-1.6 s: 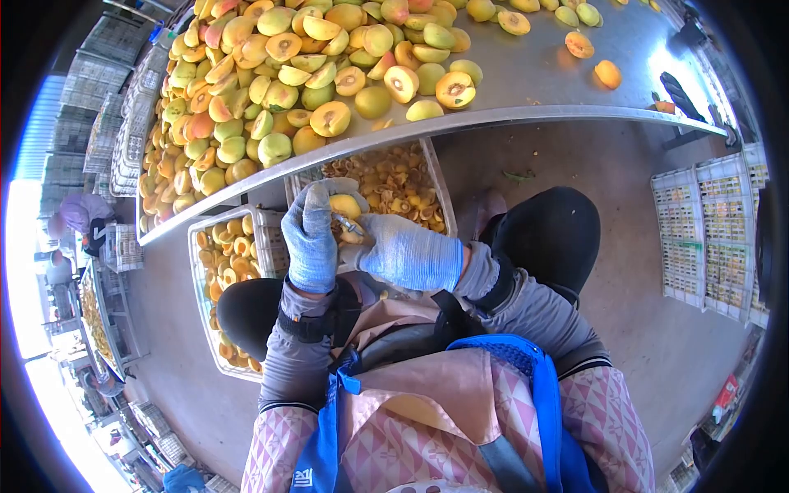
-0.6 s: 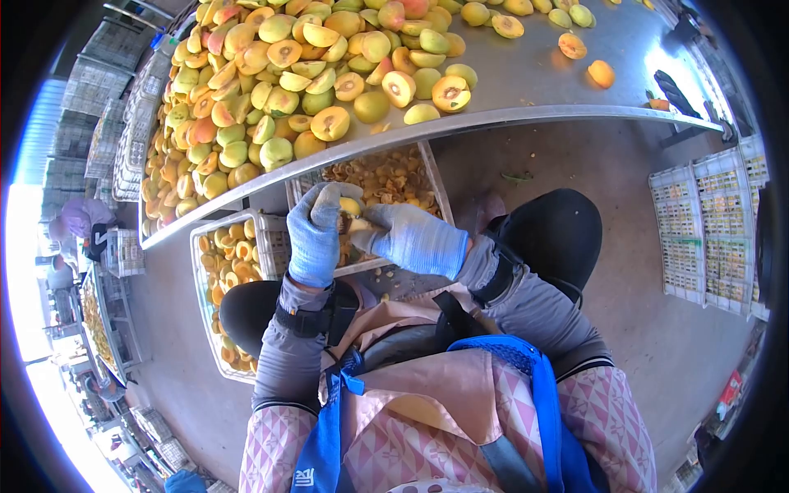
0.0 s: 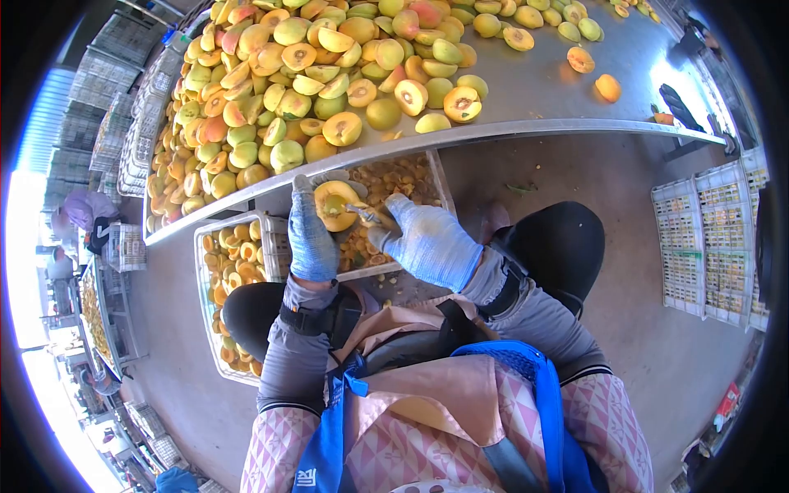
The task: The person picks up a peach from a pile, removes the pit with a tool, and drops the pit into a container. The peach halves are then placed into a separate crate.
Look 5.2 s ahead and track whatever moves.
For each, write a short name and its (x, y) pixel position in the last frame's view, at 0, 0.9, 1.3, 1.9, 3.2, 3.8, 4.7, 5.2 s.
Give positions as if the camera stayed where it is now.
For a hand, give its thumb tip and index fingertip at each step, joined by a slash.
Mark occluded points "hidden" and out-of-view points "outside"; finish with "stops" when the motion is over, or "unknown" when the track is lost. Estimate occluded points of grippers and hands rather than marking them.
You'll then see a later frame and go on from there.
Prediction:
metal pitting tool with wrapped handle: (370, 217) (365, 216) (367, 214) (362, 225) (364, 207) (369, 214) (386, 162) (377, 184)
yellow peach half: (335, 205) (342, 202) (353, 195) (345, 201) (253, 230) hidden hidden hidden
left hand: (296, 182)/(339, 178) (311, 183)/(344, 173) (319, 186)/(348, 171) (310, 182)/(343, 171) (224, 224)/(237, 214) (244, 142)/(238, 138) (277, 19)/(262, 13) (335, 70)/(327, 50)
right hand: (376, 233)/(390, 214) (363, 237)/(380, 214) (363, 220)/(359, 243) (380, 241)/(385, 222) (365, 225)/(366, 232) (366, 238)/(372, 227) (373, 176)/(385, 165) (371, 208)/(385, 181)

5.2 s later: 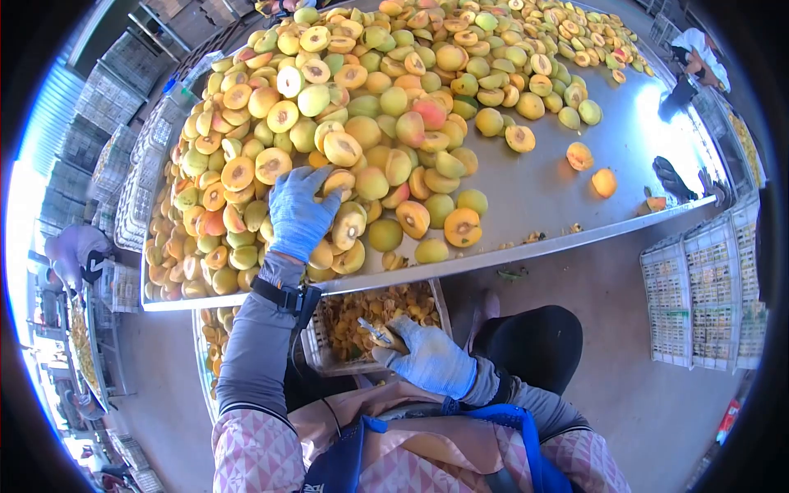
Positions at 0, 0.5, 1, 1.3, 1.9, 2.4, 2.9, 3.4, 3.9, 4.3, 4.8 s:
metal pitting tool with wrapped handle: (381, 334) (393, 343) (411, 320) (430, 274) (358, 386) (356, 364) (357, 368) (358, 364) (362, 362) (366, 367) (368, 368)
large yellow-orange peach half: (341, 149) (341, 149) (342, 160) (379, 260) (334, 350) (337, 366) (343, 368) (342, 355) (349, 356) (355, 357) (360, 348)
left hand: (336, 193)/(328, 168) (364, 206)/(343, 180) (341, 160)/(321, 139) (384, 275)/(363, 243) (297, 339)/(336, 327) (334, 366)/(329, 340) (318, 368)/(345, 340) (304, 340)/(343, 330) (317, 336)/(358, 331) (334, 330)/(367, 334) (342, 330)/(363, 327)
right hand: (376, 359)/(388, 328) (388, 367)/(396, 339) (403, 348)/(411, 315) (410, 300)/(420, 274) (362, 397)/(370, 373) (350, 382)/(363, 369) (351, 385)/(354, 376) (356, 385)/(370, 358) (360, 385)/(360, 360) (359, 392)/(356, 369) (362, 395)/(352, 373)

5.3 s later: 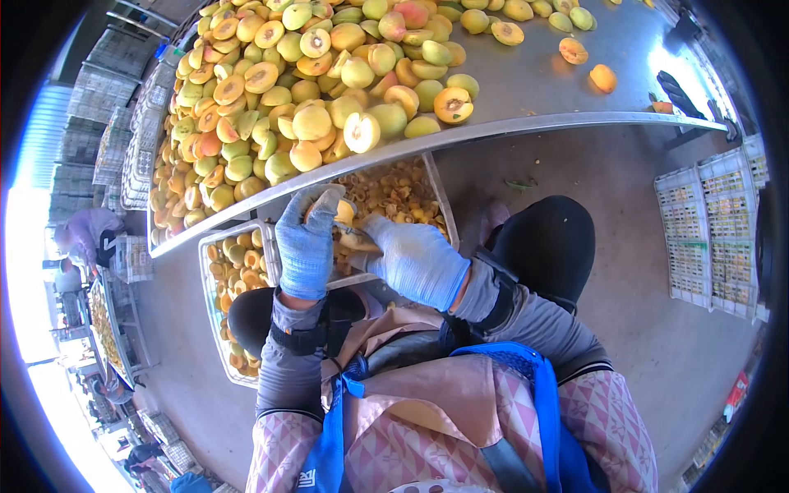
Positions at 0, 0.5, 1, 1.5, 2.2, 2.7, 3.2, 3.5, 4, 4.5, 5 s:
metal pitting tool with wrapped handle: (355, 238) (359, 249) (362, 248) (360, 243) (375, 236) (370, 236) (400, 189) (407, 159) (437, 149) (422, 173) (382, 205)
large yellow-orange peach half: (343, 214) (353, 227) (359, 228) (355, 223) (318, 229) hidden hidden hidden hidden hidden hidden
pale yellow-green peach half: (361, 132) (361, 132) (361, 132) (361, 132) (361, 132) (361, 132) (365, 131) (373, 166) (404, 219) (412, 217) (355, 223)
left hand: (335, 197)/(342, 194) (346, 208)/(352, 205) (348, 210)/(358, 208) (343, 202)/(356, 204) (278, 200)/(323, 198) (186, 263)/(185, 257) (361, 139)/(361, 103) (356, 151)/(354, 136) (374, 210)/(371, 196) (405, 215)/(397, 204) (321, 207)/(344, 202)
right hand: (356, 266)/(357, 240) (356, 270)/(349, 243) (359, 266)/(351, 239) (361, 266)/(360, 234) (373, 250)/(379, 232) (373, 249)/(386, 235) (396, 207)/(411, 194) (390, 176)/(404, 146) (404, 162)/(411, 153) (399, 190)/(403, 181) (364, 223)/(365, 202)

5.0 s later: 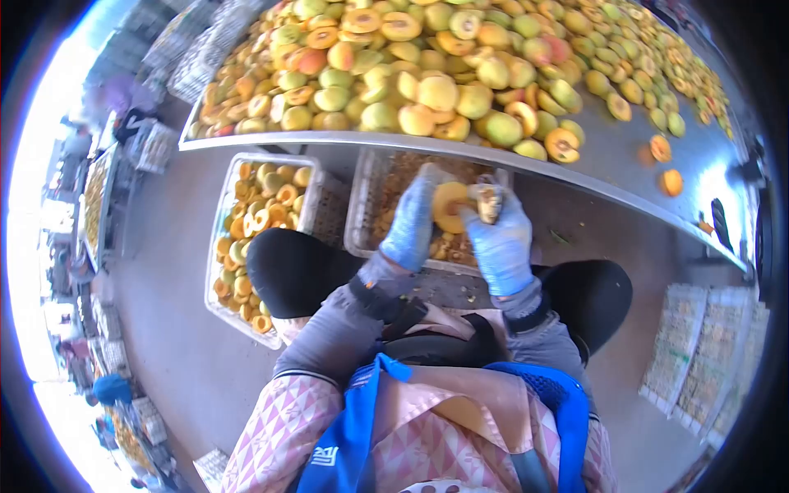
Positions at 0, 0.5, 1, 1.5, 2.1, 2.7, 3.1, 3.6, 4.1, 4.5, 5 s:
metal pitting tool with wrapped handle: (488, 202) (470, 210) (431, 226) (421, 214) (422, 224) (426, 223) (429, 224) (429, 227) stops
pale yellow-green peach half: (451, 206) (449, 211) (395, 193) (410, 196) (422, 204) (425, 206) (429, 207) (428, 211) (428, 210) (431, 211) (435, 209)
left hand: (429, 176)/(448, 182) (437, 195)/(459, 190) (361, 163)/(407, 166) (385, 177)/(413, 172) (397, 181)/(424, 180) (404, 171)/(432, 178) (412, 171)/(436, 184) (417, 174)/(442, 190) (413, 172)/(439, 186) (417, 170)/(443, 195) (425, 167)/(449, 194)
right hand: (464, 210)/(474, 192) (458, 219)/(470, 206) (420, 240)/(433, 230) (410, 233)/(432, 223) (414, 241)/(434, 228) (421, 246)/(439, 230) (426, 246)/(441, 227) (427, 251)/(442, 231) (430, 253)/(443, 231) (418, 252)/(425, 232) (419, 249)/(425, 227)

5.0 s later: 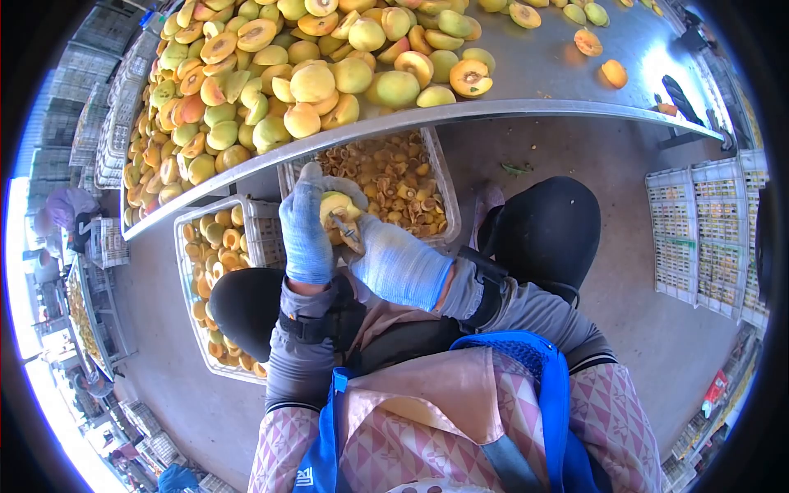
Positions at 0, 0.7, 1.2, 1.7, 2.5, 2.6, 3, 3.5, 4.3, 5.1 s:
metal pitting tool with wrapped handle: (349, 234) (350, 237) (352, 237) (356, 241) (366, 239) (366, 236) (366, 228) (368, 222) (388, 195) (369, 194)
pale yellow-green peach half: (338, 211) (339, 214) (346, 213) (354, 216) (360, 215) (358, 212) (344, 212) (251, 227) hidden hidden
orange peach half: (302, 120) (302, 120) (302, 120) (302, 120) (302, 120) (302, 120) (302, 120) (302, 120) (291, 123) (324, 192)
left hand: (307, 173)/(349, 187) (322, 169)/(357, 199) (328, 164)/(364, 193) (344, 192)/(360, 196) (349, 193)/(361, 194) (346, 188)/(359, 190) (314, 177)/(349, 181) (218, 203)/(234, 193) (298, 115)/(294, 101) (312, 186)/(322, 149)
right hand: (345, 256)/(344, 230) (352, 262)/(354, 245) (351, 264)/(343, 247) (352, 271)/(348, 260) (362, 260)/(354, 231) (365, 254)/(356, 223) (364, 244)/(362, 213) (368, 239)/(384, 216) (382, 220)/(399, 193) (360, 217)/(381, 196)

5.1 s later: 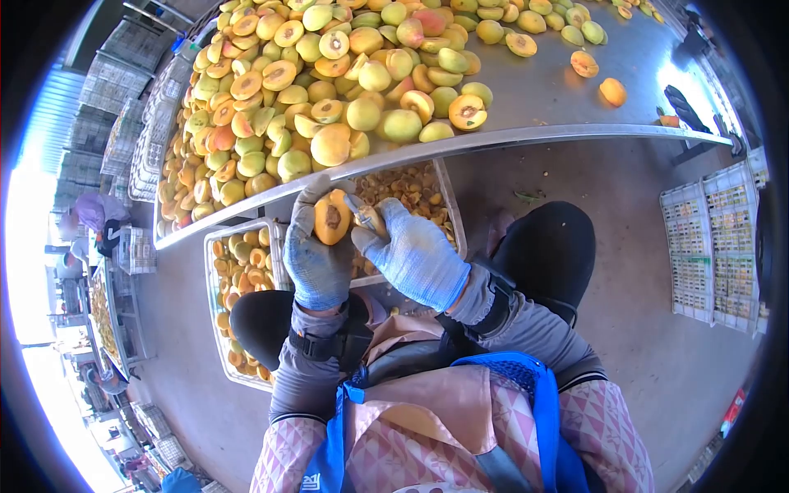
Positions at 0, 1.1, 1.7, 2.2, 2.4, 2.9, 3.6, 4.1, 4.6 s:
metal pitting tool with wrapped handle: (367, 219) (360, 222) (355, 232) (355, 237) (355, 243) (355, 247) (355, 247) (368, 247) (378, 246)
orange peach half: (332, 217) (333, 210) (337, 217) (343, 223) (344, 224) (345, 226) (347, 230) (350, 221) (225, 264)
left hand: (318, 212)/(328, 182) (310, 216)/(327, 183) (317, 228)/(333, 195) (311, 209)/(350, 196) (307, 209)/(349, 203) (315, 206)/(356, 209) (327, 207)/(351, 211) (316, 196)/(353, 202) (215, 247)/(219, 243)
right hand: (359, 238)/(378, 221) (353, 238)/(372, 231) (353, 251)/(368, 235) (349, 255)/(363, 241) (349, 261)/(364, 245) (347, 270)/(356, 249) (361, 266)/(363, 236) (366, 248)/(370, 262) (379, 256)/(392, 238)

